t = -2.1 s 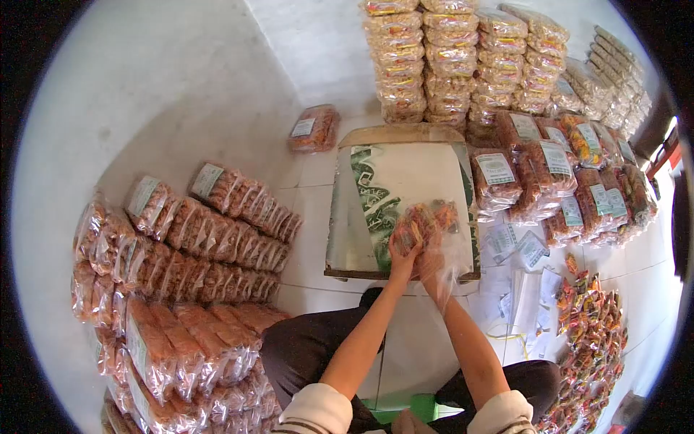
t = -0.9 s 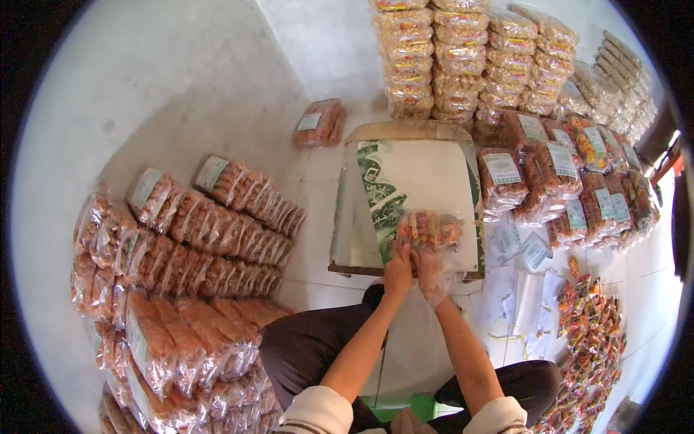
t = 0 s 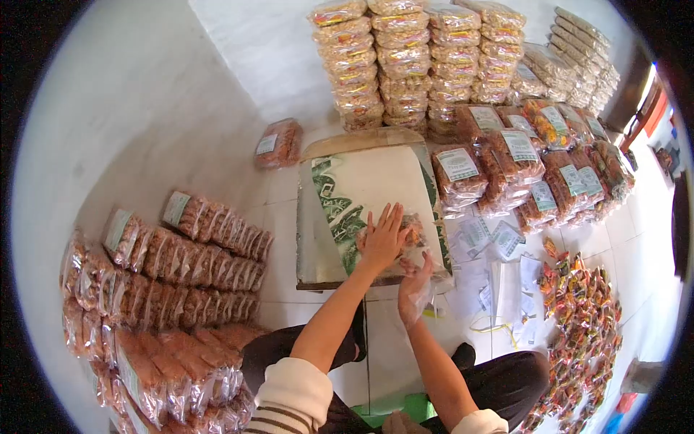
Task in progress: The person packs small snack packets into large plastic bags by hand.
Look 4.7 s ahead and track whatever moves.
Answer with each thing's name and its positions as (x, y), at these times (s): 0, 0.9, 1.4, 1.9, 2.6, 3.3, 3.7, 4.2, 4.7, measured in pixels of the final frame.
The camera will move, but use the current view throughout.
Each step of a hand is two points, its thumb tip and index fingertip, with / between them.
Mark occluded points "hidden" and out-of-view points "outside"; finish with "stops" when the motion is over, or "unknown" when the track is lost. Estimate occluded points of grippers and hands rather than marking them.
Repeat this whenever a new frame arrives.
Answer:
large clear plastic bag of snack packets: (410, 241) (415, 242) (414, 236) (416, 233) (395, 227) (391, 226) (390, 222) (379, 211) (380, 212)
left hand: (405, 230)/(400, 206) (407, 234)/(409, 208) (413, 227)/(412, 201) (417, 229)/(422, 207) (396, 209)/(391, 191) (345, 227)/(335, 220) (367, 251)/(353, 235) (368, 243)/(363, 226) (596, 342)/(613, 310)
right hand: (411, 262)/(425, 252) (408, 234)/(420, 230) (417, 243)/(430, 229) (414, 243)/(416, 230) (396, 237)/(398, 229) (387, 253)/(389, 243) (373, 240)/(372, 234) (430, 317)/(421, 292) (623, 368)/(637, 349)

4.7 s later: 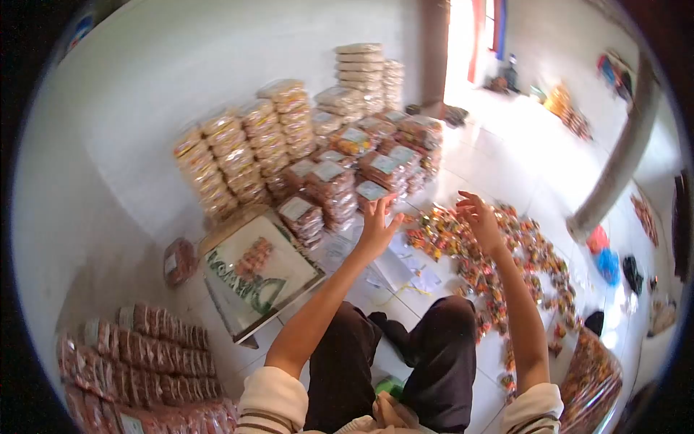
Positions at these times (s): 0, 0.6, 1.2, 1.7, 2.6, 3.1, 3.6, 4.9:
large clear plastic bag of snack packets: (258, 265) (258, 265) (258, 265) (258, 265) (258, 265) (258, 265) (262, 266) (273, 273)
handful of small colorful snack packets: hidden (475, 274) (468, 265) (453, 208) (310, 261) (323, 325) (297, 294) (274, 273)
left hand: (402, 216)/(394, 194) (452, 265)/(451, 259) (465, 264)/(456, 263) (450, 216)/(450, 209) (279, 251)/(283, 246) (298, 304)/(288, 297) (286, 298)/(282, 297) (268, 278)/(262, 265)
right hand: (462, 210)/(460, 193) (489, 284)/(489, 282) (468, 268)/(475, 269) (455, 200)/(458, 198) (309, 250)/(316, 240) (321, 303)/(320, 306) (291, 280)/(290, 280) (276, 275)/(275, 260)

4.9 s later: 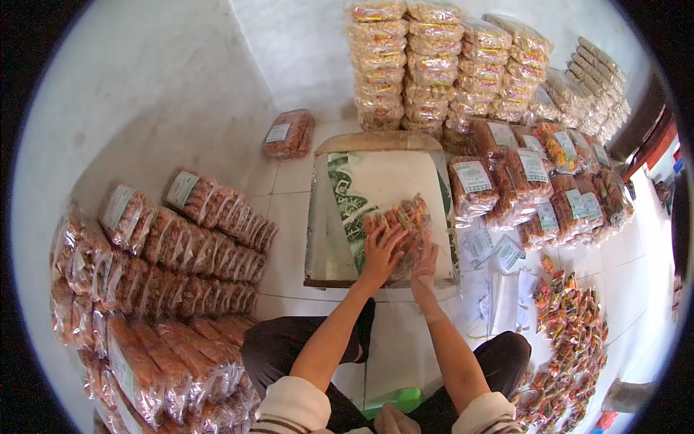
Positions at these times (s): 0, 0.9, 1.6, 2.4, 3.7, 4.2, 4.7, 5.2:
large clear plastic bag of snack packets: (400, 229) (400, 229) (397, 230) (388, 229) (391, 228) (395, 232) (393, 233) (379, 224)
left hand: (401, 250)/(406, 231) (393, 262)/(379, 252) (379, 256)/(367, 242) (380, 271)/(371, 267) (373, 252)/(399, 228) (412, 233)/(416, 214) (410, 240)/(422, 226) (424, 226)/(426, 211)
right hand: (411, 249)/(423, 232) (395, 265)/(389, 241) (385, 253)/(394, 233) (381, 252)/(391, 235) (403, 250)/(411, 233) (403, 251)/(424, 236) (399, 253)/(414, 236) (455, 340)/(452, 326)

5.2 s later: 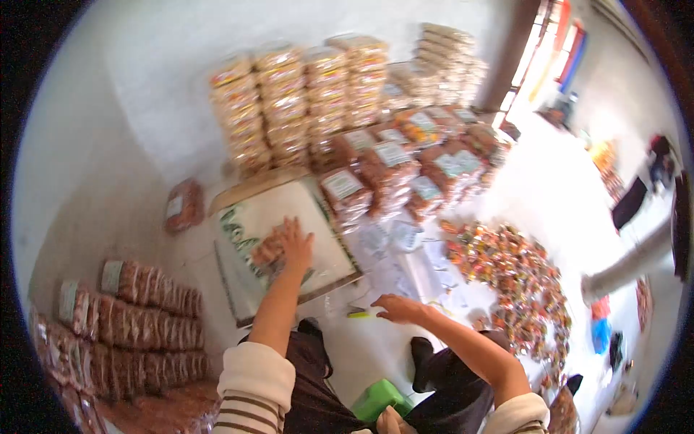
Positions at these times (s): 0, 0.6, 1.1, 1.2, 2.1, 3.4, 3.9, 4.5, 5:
handful of small colorful snack packets: hidden (522, 346) (489, 337) (486, 337) (555, 293) (335, 247) (309, 264) (378, 293) (343, 347)
left hand: (311, 240)/(308, 228) (535, 308)/(540, 303) (488, 329)/(489, 314) (486, 331)/(486, 314) (542, 302)/(557, 275) (320, 231)/(319, 212) (317, 254)/(304, 231) (316, 312)/(289, 298) (322, 318)/(311, 315)
right hand: (377, 317)/(369, 307) (547, 325)/(547, 317) (490, 348)/(499, 342) (482, 347)/(494, 338) (557, 296)/(554, 287) (332, 267)/(343, 226) (311, 284)/(319, 243) (365, 300)/(384, 281) (338, 348)/(347, 340)

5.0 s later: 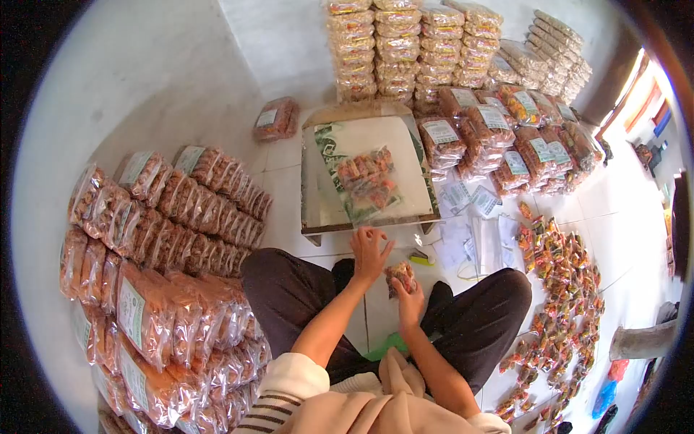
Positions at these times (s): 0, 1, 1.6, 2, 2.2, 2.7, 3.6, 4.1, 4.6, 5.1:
large clear plastic bag of snack packets: (369, 184) (373, 187) (371, 185) (365, 184) (366, 181) (366, 181) (365, 180) stops
handful of small colorful snack packets: (400, 279) (369, 198) (363, 196) (357, 194) (357, 191) (356, 191) (362, 196) hidden hidden hidden
left hand: (391, 243)/(383, 236) (363, 191)/(346, 193) (360, 188)/(344, 189) (360, 188)/(336, 185) (360, 186)/(332, 178) (360, 187)/(335, 178) (364, 189)/(339, 180) (365, 177)/(337, 169) (583, 243)/(585, 235) (532, 314)/(534, 311)
right hand: (396, 277)/(405, 274) (365, 205)/(377, 191) (374, 196)/(385, 182) (366, 195)/(371, 184) (366, 195)/(372, 185) (370, 197)/(381, 176) (376, 196)/(379, 191) (402, 257)/(399, 245) (605, 276)/(605, 264) (535, 360)/(535, 357)

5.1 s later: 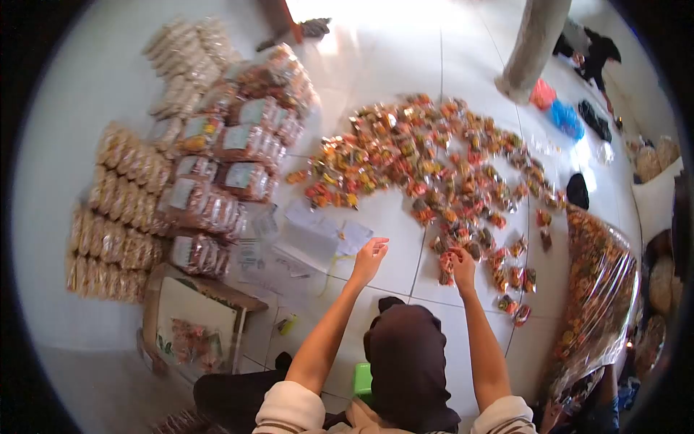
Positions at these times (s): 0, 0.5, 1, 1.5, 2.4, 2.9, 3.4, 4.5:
handful of small red and brown snack packets: (445, 258) (438, 245) (381, 194) (216, 297) (165, 378) (163, 332) (252, 374) (200, 354)
left hand: (386, 247)/(386, 240) (437, 240)/(429, 223) (385, 203)/(362, 189) (232, 298)/(208, 266) (155, 355)/(158, 348) (189, 368)/(162, 359) (226, 369)/(215, 361) (195, 351)/(191, 367)
right hand: (452, 253)/(449, 250) (432, 261)/(450, 244) (423, 231)/(440, 216) (224, 285)/(216, 249) (184, 375)/(155, 357) (171, 327)/(167, 305) (257, 374)/(262, 370) (207, 354)/(196, 337)

